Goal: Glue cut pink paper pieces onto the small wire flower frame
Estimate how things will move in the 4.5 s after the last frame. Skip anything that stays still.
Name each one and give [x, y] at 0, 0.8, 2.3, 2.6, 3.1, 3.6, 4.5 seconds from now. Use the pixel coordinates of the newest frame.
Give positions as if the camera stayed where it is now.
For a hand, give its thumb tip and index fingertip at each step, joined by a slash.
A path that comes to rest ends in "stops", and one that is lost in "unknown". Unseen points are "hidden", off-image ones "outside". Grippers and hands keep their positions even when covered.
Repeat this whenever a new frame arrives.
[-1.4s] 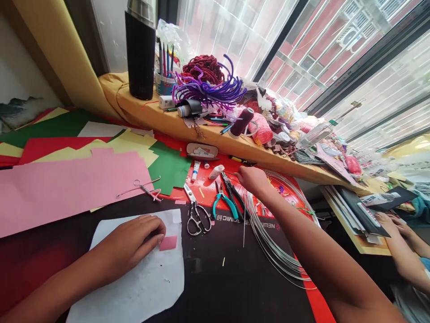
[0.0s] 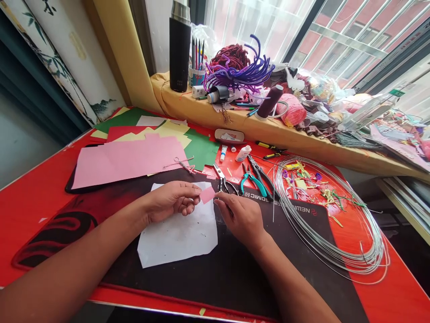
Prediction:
small wire flower frame: [181, 163] [181, 163] [181, 163] [181, 163] [181, 163] [182, 164] [196, 169]
left hand: [205, 192]/[199, 198] [205, 193]/[200, 198] [175, 159]/[177, 159] [176, 158]/[172, 158] [180, 163]/[175, 164] [179, 162]/[178, 161] [200, 163]/[191, 162]
right hand: [219, 200]/[215, 196] [222, 200]/[217, 200] [215, 202]/[214, 206] stops

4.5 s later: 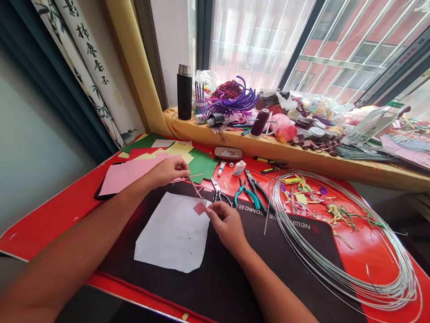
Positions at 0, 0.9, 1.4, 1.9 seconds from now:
small pink paper piece: [200, 208] [204, 209] [206, 209] [208, 209]
small wire flower frame: [191, 181] [202, 200] stops
left hand: [194, 175]/[188, 175] [204, 196]/[198, 197] [205, 198]/[200, 198] [207, 198]/[201, 199]

